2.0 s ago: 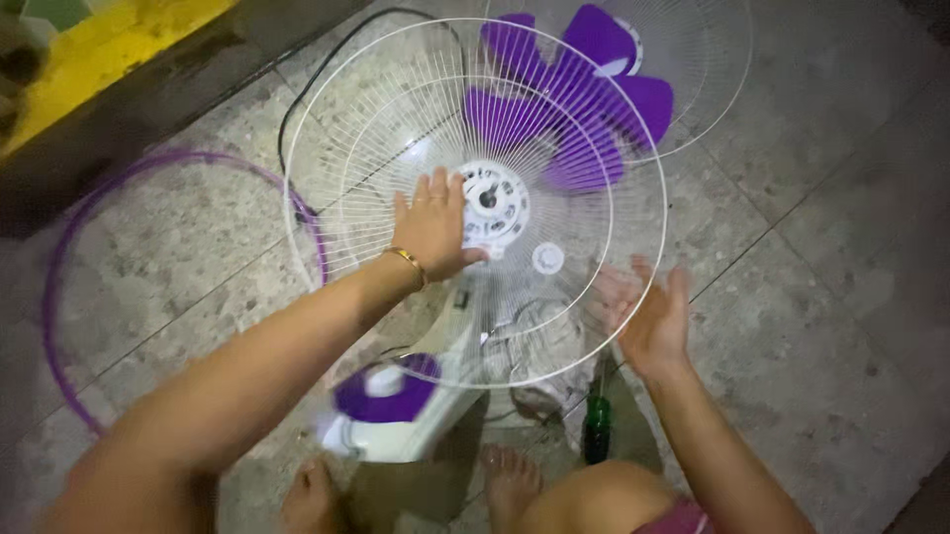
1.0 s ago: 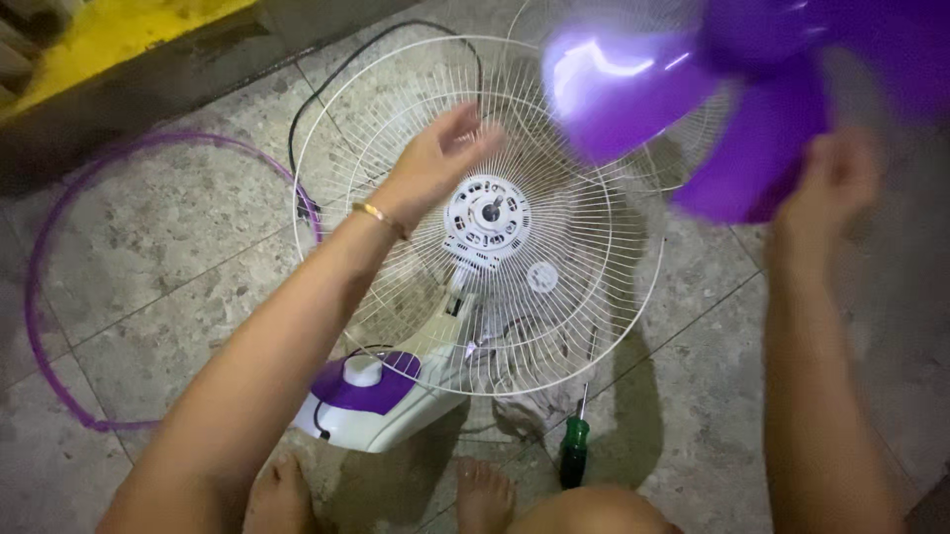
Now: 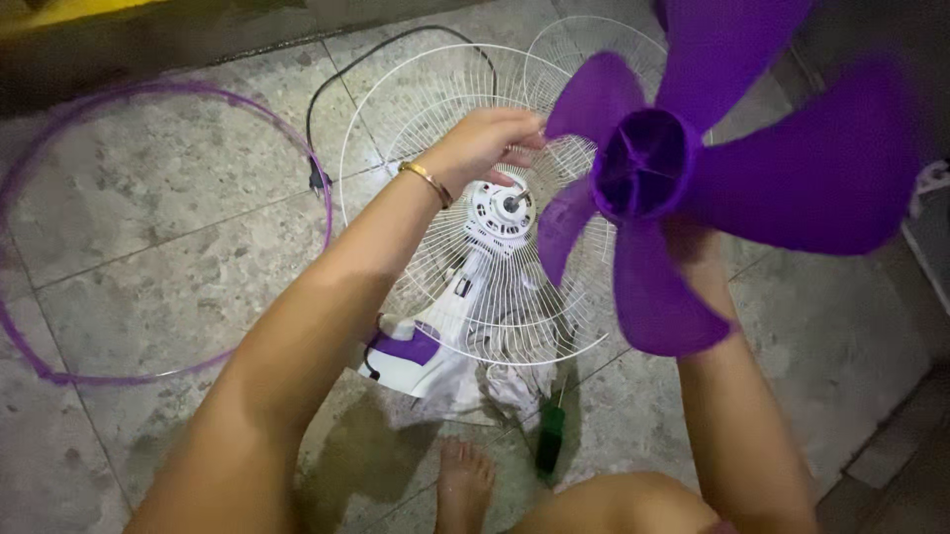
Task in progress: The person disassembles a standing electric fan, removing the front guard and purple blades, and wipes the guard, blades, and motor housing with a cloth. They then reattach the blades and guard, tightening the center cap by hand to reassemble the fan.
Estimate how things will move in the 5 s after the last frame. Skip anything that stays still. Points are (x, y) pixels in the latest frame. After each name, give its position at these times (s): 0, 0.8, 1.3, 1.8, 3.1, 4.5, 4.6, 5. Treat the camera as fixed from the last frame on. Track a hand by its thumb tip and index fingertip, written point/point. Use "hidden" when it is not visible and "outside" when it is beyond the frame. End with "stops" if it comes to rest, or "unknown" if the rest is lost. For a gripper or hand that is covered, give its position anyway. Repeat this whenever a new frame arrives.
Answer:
purple fan blade: (646, 163) (537, 192) (532, 195) (540, 190) (520, 206) (505, 220) (505, 219) (510, 210)
fan body with rear guard: (490, 242) (473, 261) (470, 262) (474, 264) (483, 261) (461, 268) (461, 267) (472, 261)
left hand: (540, 124)/(547, 137) (512, 209)/(522, 197) (509, 219)/(515, 205) (505, 227)/(518, 215) (434, 135)/(415, 132) (475, 265)/(482, 197) (477, 262)/(485, 194) (492, 258)/(496, 195)
right hand: (657, 176)/(653, 151) (537, 237)/(544, 154) (530, 240)/(542, 157) (531, 236)/(548, 158) (496, 236)/(546, 158) (521, 276)/(511, 279) (563, 274)/(552, 273) (612, 206)/(618, 192)

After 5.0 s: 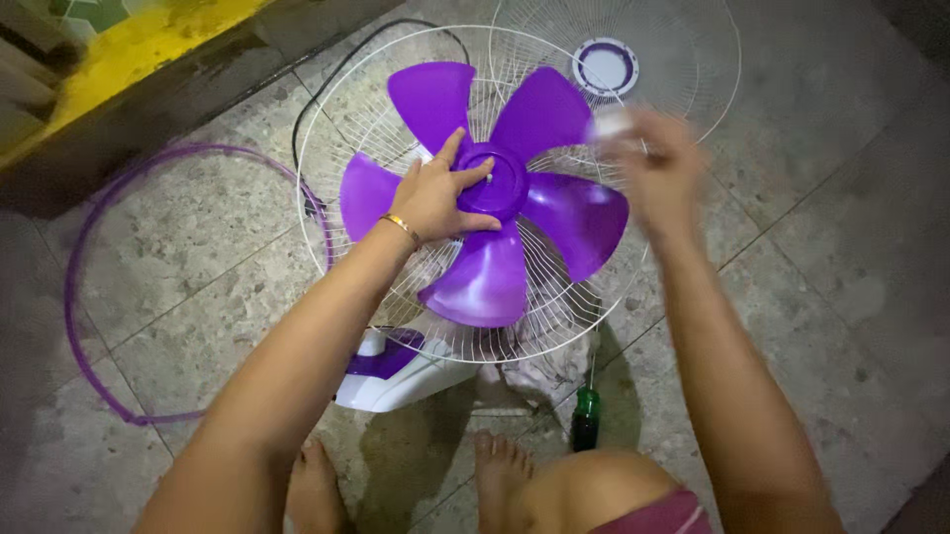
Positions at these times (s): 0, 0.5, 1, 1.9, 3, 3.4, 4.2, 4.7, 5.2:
white blade cap: (609, 129) (483, 172) (481, 174) (494, 175) (480, 171) (480, 171) (479, 172) (486, 171) (489, 174)
left hand: (493, 236)/(485, 168) (499, 229)/(484, 139) (501, 230)/(489, 138) (503, 229)/(493, 145) (504, 228)/(491, 138) (502, 228)/(489, 139) (500, 227)/(490, 140) (499, 229)/(488, 141) (494, 236)/(483, 148)
right hand: (607, 149)/(613, 131) (508, 187)/(492, 163) (482, 138)/(506, 145) (496, 150)/(545, 152) (492, 186)/(485, 160) (491, 177)/(495, 148) (496, 192)/(478, 167) (494, 175)/(512, 151) (497, 192)/(508, 169)

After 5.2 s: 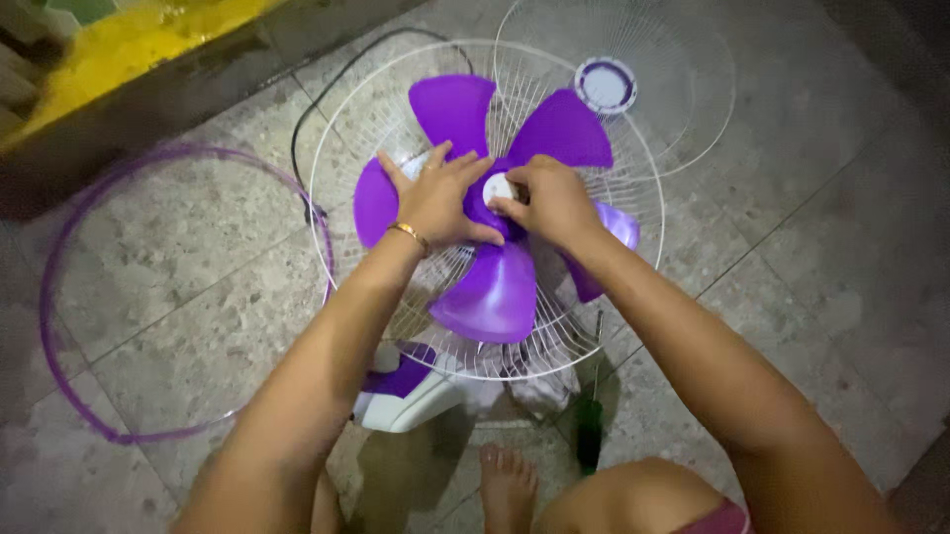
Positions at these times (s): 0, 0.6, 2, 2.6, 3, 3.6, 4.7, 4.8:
front wire guard with purple badge: (606, 86) (606, 86) outside (585, 44) (561, 150) (563, 161) (563, 143) (525, 139)
left hand: (498, 250)/(488, 161) (482, 263)/(475, 172) (523, 150)/(523, 120) (289, 31)/outside (316, 91)/(339, 109) (316, 127)/(339, 143) (383, 117)/(376, 87) (347, 104)/(352, 89)
right hand: (501, 205)/(512, 182) (475, 217)/(480, 194) (840, 109)/(886, 89) (739, 212)/(743, 176) (759, 222)/(723, 217) (793, 163)/(761, 183) (695, 295)/(675, 294) (659, 293)/(653, 292)

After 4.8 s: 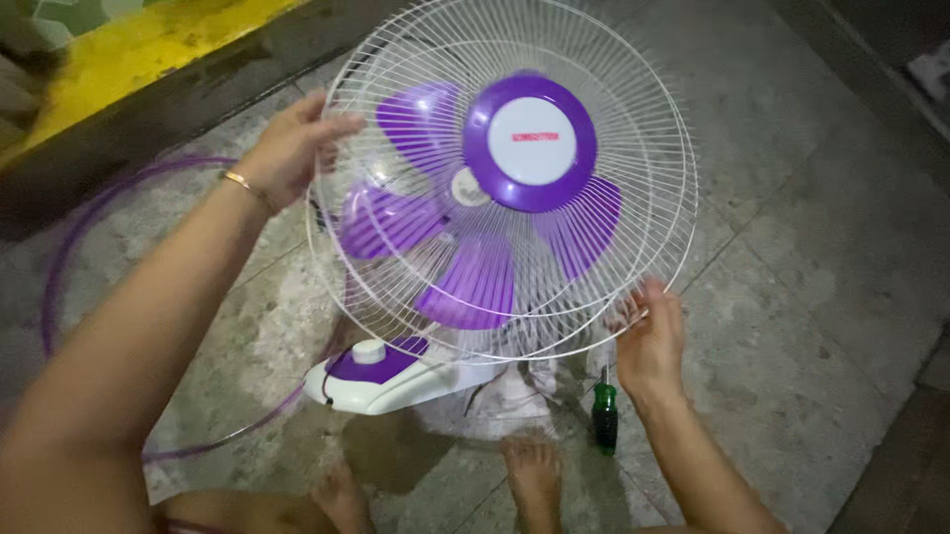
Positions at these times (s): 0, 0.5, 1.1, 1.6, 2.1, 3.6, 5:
front wire guard with purple badge: (527, 148) (504, 164) (556, 175) (552, 165) (530, 178) (537, 174) (526, 167)
fan body with rear guard: (457, 245) (477, 248) (498, 256) (494, 260) (493, 258) (489, 257) (482, 254)
left hand: (360, 120)/(361, 105) (362, 146)/(352, 137) (397, 124)/(376, 107) (385, 111)/(384, 103) (365, 130)/(362, 121) (388, 115)/(388, 124) (394, 150)/(360, 128)
right hand: (657, 283)/(649, 284) (634, 273)/(645, 254) (638, 321)/(658, 288) (677, 247)/(686, 238) (638, 280)/(676, 258) (664, 262)/(676, 257) (643, 240)/(633, 238)

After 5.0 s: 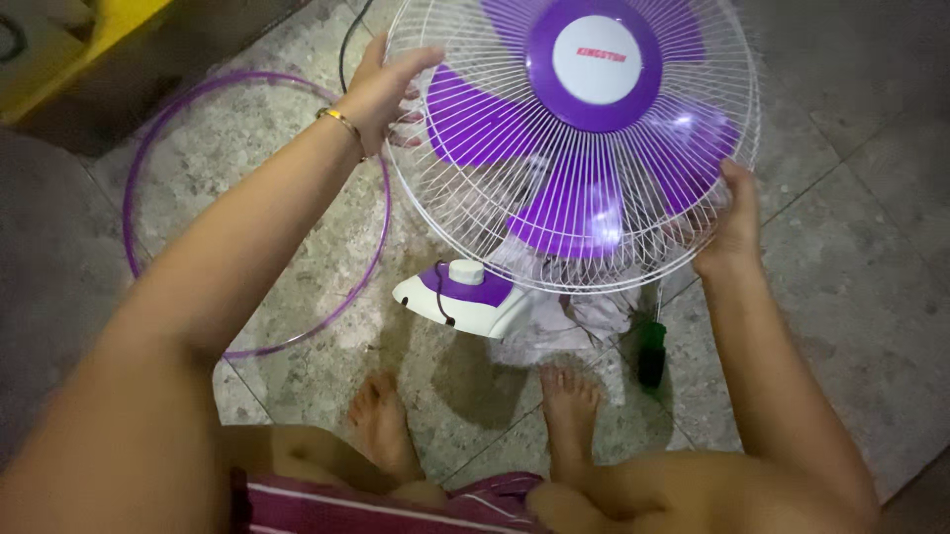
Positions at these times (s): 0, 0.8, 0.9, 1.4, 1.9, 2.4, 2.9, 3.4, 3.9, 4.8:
front wire guard with purple badge: (592, 71) (559, 62) (569, 57) (589, 54) (580, 55) (596, 57) (572, 85) (534, 91) (591, 50) (591, 50)
purple guard rim ring: (258, 214) (258, 214) (258, 214) (258, 214) (258, 214) (258, 214) (243, 236) outside (458, 7) (555, 147)
fan body with rear guard: (534, 178) (542, 172) (547, 170) (540, 182) (521, 190) (521, 179) (506, 197) (476, 206) (481, 224) (481, 224)
left hand: (440, 58)/(404, 37) (398, 51)/(357, 62) (401, 51)/(367, 65) (451, 51)/(409, 67) (409, 42)/(353, 38) (347, 397)/(316, 368) (333, 345)/(325, 333) (198, 70)/(197, 47) (538, 210)/(522, 174) outside
right hand: (730, 167)/(716, 167) (670, 132)/(671, 135) (670, 121)/(679, 124) (820, 95)/(854, 57) (707, 137)/(754, 142) (689, 142)/(719, 116) (602, 185)/(627, 113) (541, 165)/(582, 103) (666, 151)/(692, 117) (728, 218)/(719, 211)

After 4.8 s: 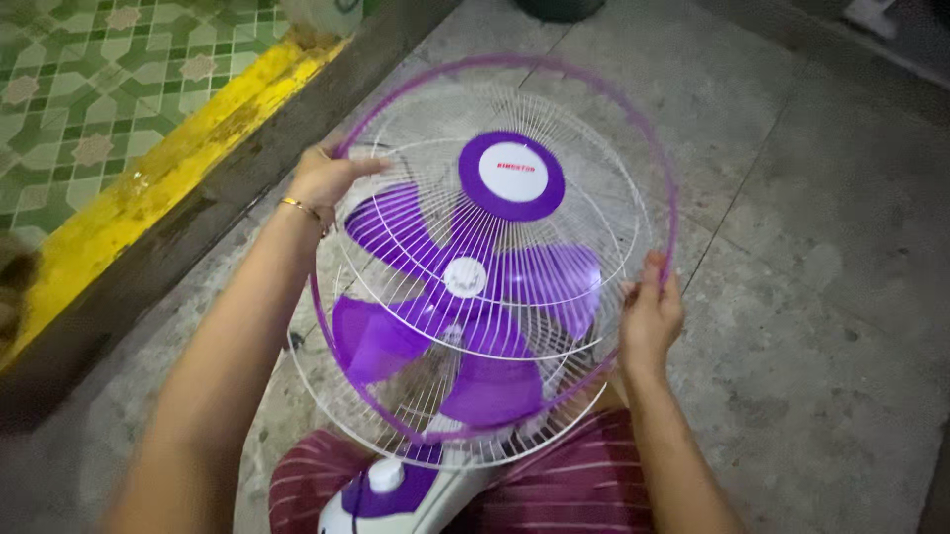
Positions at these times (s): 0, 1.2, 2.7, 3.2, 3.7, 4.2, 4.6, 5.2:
front wire guard with purple badge: (508, 181) (430, 268) (439, 238) (435, 257) (416, 289) (421, 293) (417, 297) (435, 268)
purple guard rim ring: (493, 249) (423, 220) (454, 275) (448, 300) (432, 324) (438, 336) (436, 337) (464, 291)
fan body with rear guard: (451, 338) (407, 359) (443, 334) (439, 347) (424, 367) (425, 374) (422, 378) (441, 354)
left hand: (386, 162)/(372, 143) (174, 164)/(265, 213) (283, 239)/(294, 242) (288, 245)/(295, 254) (267, 277)/(276, 269) (282, 240)/(291, 251) (277, 245)/(289, 246) (270, 324)/(276, 318)
right hand: (651, 267)/(644, 262) (612, 223)/(605, 219) (620, 235)/(607, 216) (617, 234)/(603, 221) (607, 245)/(594, 233) (561, 184)/(551, 186) (549, 176)/(537, 177) (583, 176)/(571, 170)

